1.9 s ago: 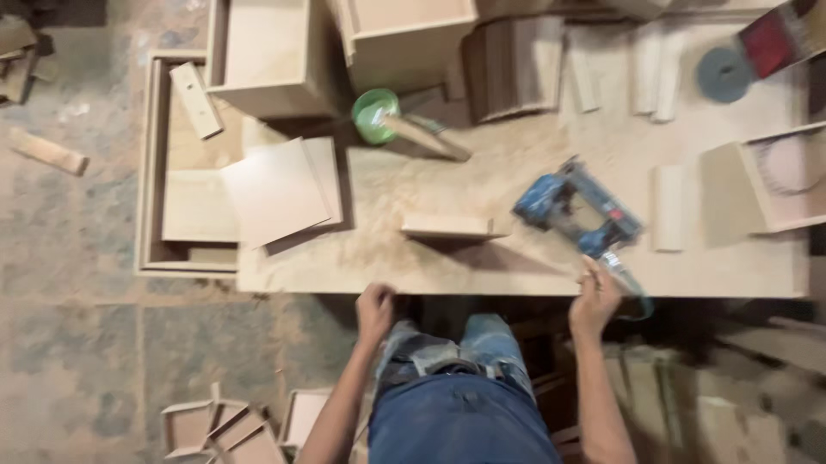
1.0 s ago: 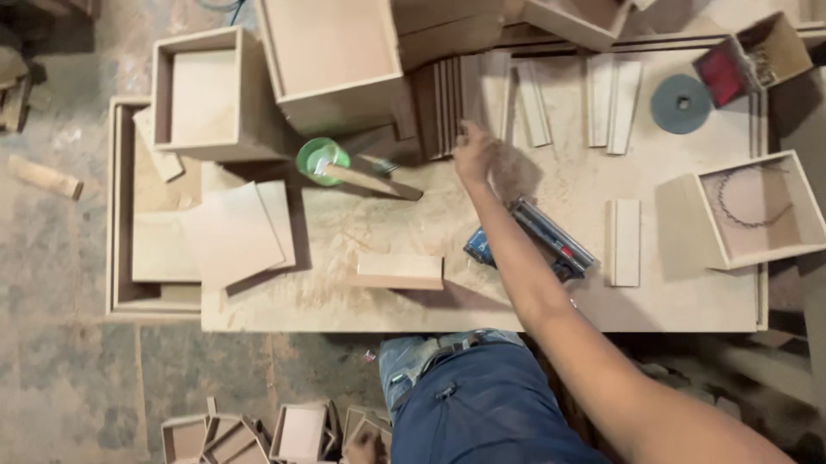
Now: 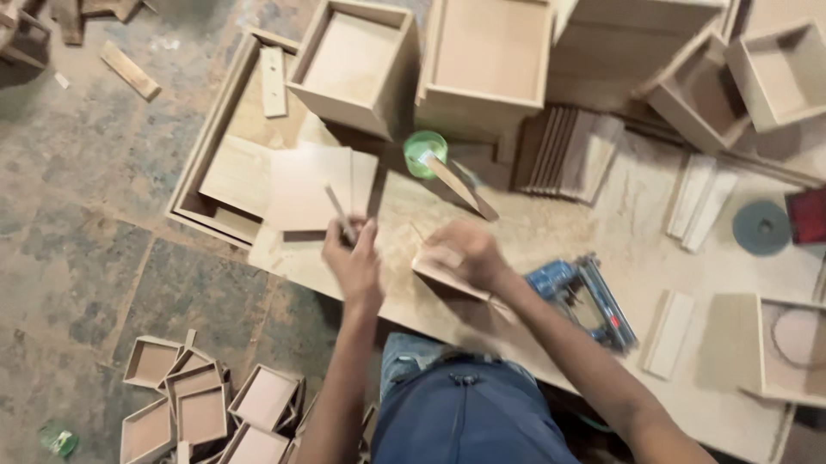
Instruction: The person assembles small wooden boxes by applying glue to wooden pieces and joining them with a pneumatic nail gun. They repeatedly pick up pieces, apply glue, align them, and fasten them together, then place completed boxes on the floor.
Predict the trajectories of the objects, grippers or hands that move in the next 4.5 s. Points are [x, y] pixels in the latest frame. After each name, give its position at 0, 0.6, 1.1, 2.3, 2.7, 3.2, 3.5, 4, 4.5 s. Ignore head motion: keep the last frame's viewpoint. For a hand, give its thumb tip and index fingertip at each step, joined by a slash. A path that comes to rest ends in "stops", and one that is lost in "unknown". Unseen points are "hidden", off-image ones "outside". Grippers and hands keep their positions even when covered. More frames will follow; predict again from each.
wooden glue spreader stick: [458, 187] [490, 195] [468, 248] [449, 291] [472, 262] [462, 269] [461, 276] [506, 255] [478, 288]
grooved wooden strip with glued ends: [341, 215] [377, 227] [398, 227] [399, 246] [405, 250] [405, 253] [404, 256] [381, 229] [398, 235]
left hand: [372, 222]/[364, 218] [390, 240]/[391, 241] [405, 234]/[403, 233] [400, 252]/[400, 247] [411, 258]/[408, 255] [411, 256]/[408, 256] [409, 259]/[411, 255] [400, 232]/[403, 237] [394, 214]/[402, 218]
right hand: [430, 259]/[430, 245] [500, 200]/[484, 183] [475, 278]/[473, 246] [474, 313]/[464, 288] [487, 288]/[478, 259] [472, 301]/[469, 272] [474, 307]/[468, 278] [508, 271]/[507, 239] [472, 313]/[477, 290]

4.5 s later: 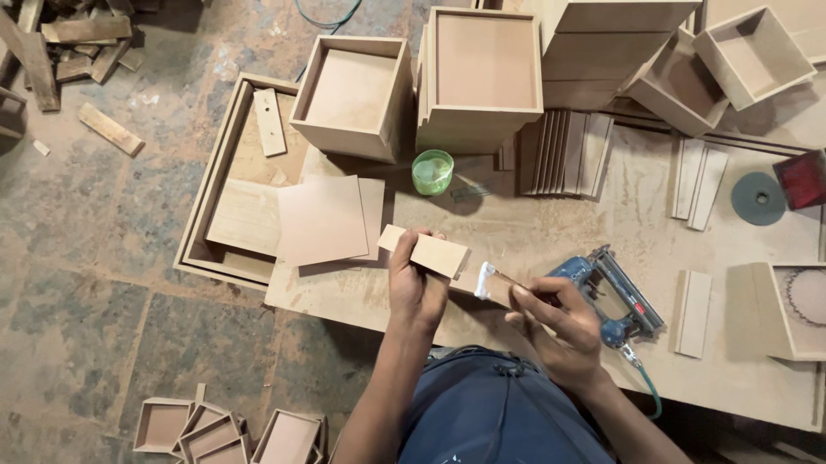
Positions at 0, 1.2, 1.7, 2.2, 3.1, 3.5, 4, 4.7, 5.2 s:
wooden glue spreader stick: [514, 293] [492, 293] [487, 194] [458, 187] [464, 199] stops
grooved wooden strip with glued ends: [423, 251] [429, 253] [362, 271] [359, 303] [482, 293] [462, 290] [456, 293] stops
thin wooden panel with attached base strip: [467, 285] [467, 285] [467, 285] [467, 285] [517, 321] [506, 301] [496, 303] stops
left hand: [411, 233]/[420, 235] [417, 238]/[428, 240] [353, 259]/[364, 252] [363, 294]/[356, 284] [486, 324]/[507, 302] [463, 313]/[483, 279] [464, 314]/[487, 286] [466, 318]/[493, 291] [466, 318]/[494, 292]
right hand: [510, 318]/[514, 294] [506, 315]/[497, 291] [482, 209]/[491, 187] [457, 206]/[468, 176] [521, 335]/[529, 306] [517, 328]/[538, 301] [497, 320]/[503, 306] [493, 326]/[500, 312] [492, 327]/[498, 312]

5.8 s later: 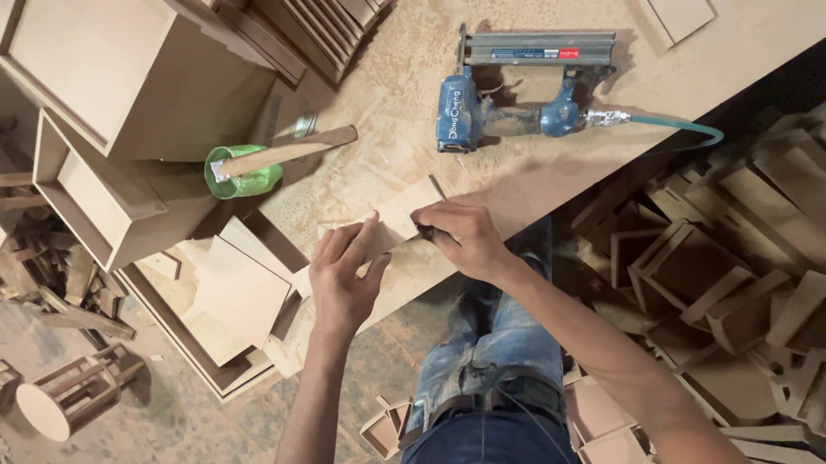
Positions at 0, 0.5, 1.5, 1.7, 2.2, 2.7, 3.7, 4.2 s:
grooved wooden strip with glued ends: [361, 247] [357, 245] [384, 210] [386, 208] [369, 223] [343, 247] stops
thin wooden panel with attached base strip: [410, 208] [413, 202] [397, 216] [392, 210] [429, 203] [398, 207] stops
left hand: [385, 261]/[376, 215] [386, 232]/[378, 210] [426, 180]/[408, 183] [430, 175]/[412, 179] [400, 174]/[386, 186] [340, 220]/[318, 212] [347, 318]/[368, 311] [384, 88]/[316, 12]
right hand: [434, 231]/[418, 215] [434, 228]/[425, 213] [468, 174]/[455, 166] [478, 169]/[462, 155] [522, 158]/[515, 129] [651, 9]/outside outside [432, 34]/[430, 53]

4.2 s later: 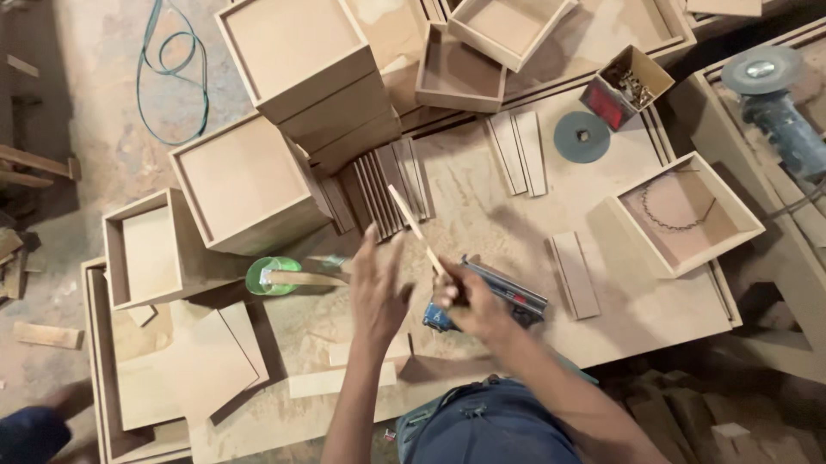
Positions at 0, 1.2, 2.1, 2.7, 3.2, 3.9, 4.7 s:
grooved wooden side strip: [418, 232] [236, 345] [294, 404] [306, 382] [306, 374] [312, 374] [314, 373]
grooved wooden side strip: [530, 153] [560, 196] [491, 354] [496, 371] [488, 368] [462, 358] [444, 352]
left hand: [411, 283]/[396, 242] [293, 318]/[263, 295] [333, 393]/[309, 376] [335, 385]/[326, 352] stops
right hand: [447, 258]/[443, 269] [562, 199]/[584, 185] [474, 370]/[488, 339] [464, 377]/[472, 353] [452, 372]/[457, 341] [447, 369]/[442, 340] [439, 370]/[429, 337]

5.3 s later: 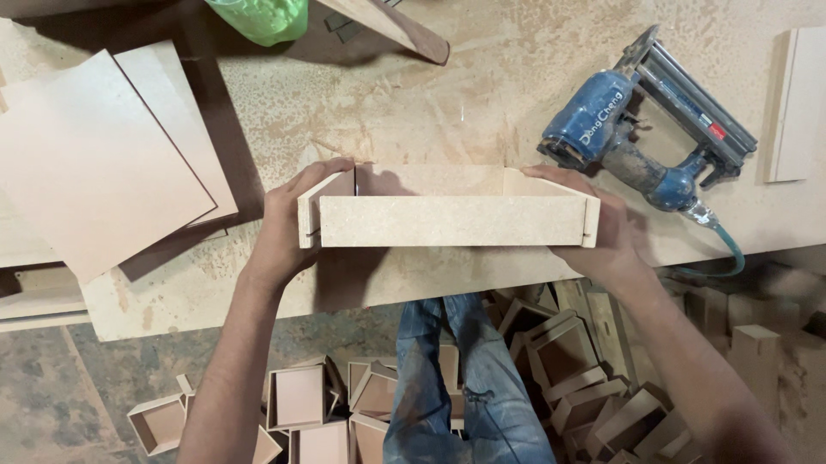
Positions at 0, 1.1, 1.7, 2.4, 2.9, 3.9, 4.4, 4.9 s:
grooved wooden strip with glued ends: [452, 220] [453, 219] [468, 213] [453, 222] [457, 225] [456, 227] [445, 219] [447, 217]
thin wooden panel with attached base strip: [431, 182] [434, 178] [435, 175] [432, 182] [435, 212] [435, 208] [430, 204] [428, 201]
grooved wooden side strip: [324, 202] [330, 199] [360, 194] [341, 204] [350, 224] [330, 215] [330, 215] [342, 216]
grooved wooden side strip: [563, 197] [570, 193] [601, 188] [579, 195] [598, 213] [602, 208] [592, 201] [580, 192]
left hand: [355, 222]/[351, 163] [359, 227]/[357, 167] [354, 202]/[357, 166] [334, 218]/[352, 167] [341, 159]/[407, 164] [330, 162]/[399, 164] [341, 157]/[400, 158] [346, 159]/[400, 159]
right hand: [527, 224]/[530, 172] [537, 216]/[535, 170] [549, 217]/[538, 177] [553, 214]/[548, 167] [590, 159]/[520, 161] [598, 187]/[578, 176] [544, 201]/[534, 167] [546, 189]/[527, 168]

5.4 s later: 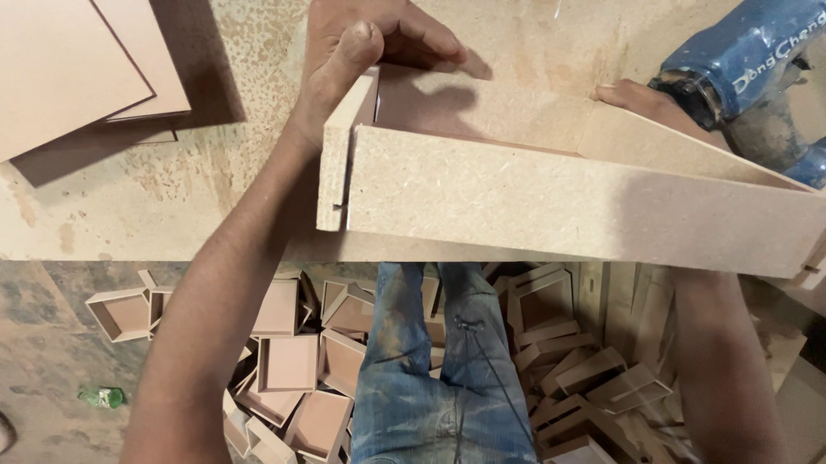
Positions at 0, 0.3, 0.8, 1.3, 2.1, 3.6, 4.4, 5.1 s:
grooved wooden strip with glued ends: [581, 204] [578, 206] [583, 227] [567, 269] [573, 213] [478, 39] [494, 46] [487, 45]
thin wooden panel with attached base strip: [484, 133] [482, 134] [492, 156] [510, 187] [484, 147] [422, 69] [421, 70] [412, 63]
grooved wooden side strip: [347, 135] [350, 136] [358, 158] [374, 194] [359, 152] [465, 216] [525, 281] [512, 261]
grooved wooden side strip: [684, 152] [690, 152] [675, 165] [665, 183] [683, 168] outside outside outside
left hand: [370, 51]/[445, 60] [371, 44]/[444, 55] [350, 44]/[448, 63] [363, 56]/[457, 74] [367, 55]/[453, 51] [414, 98]/[409, 98] [501, 276]/[494, 288] [473, 250]/[484, 250]
right hand: [649, 142]/[616, 105] [665, 136]/[635, 95] [718, 40]/[580, 32] [696, 95]/[571, 101] [660, 77]/[561, 58] [538, 138]/[575, 44] [572, 245]/[601, 216] [680, 136]/[772, 51]

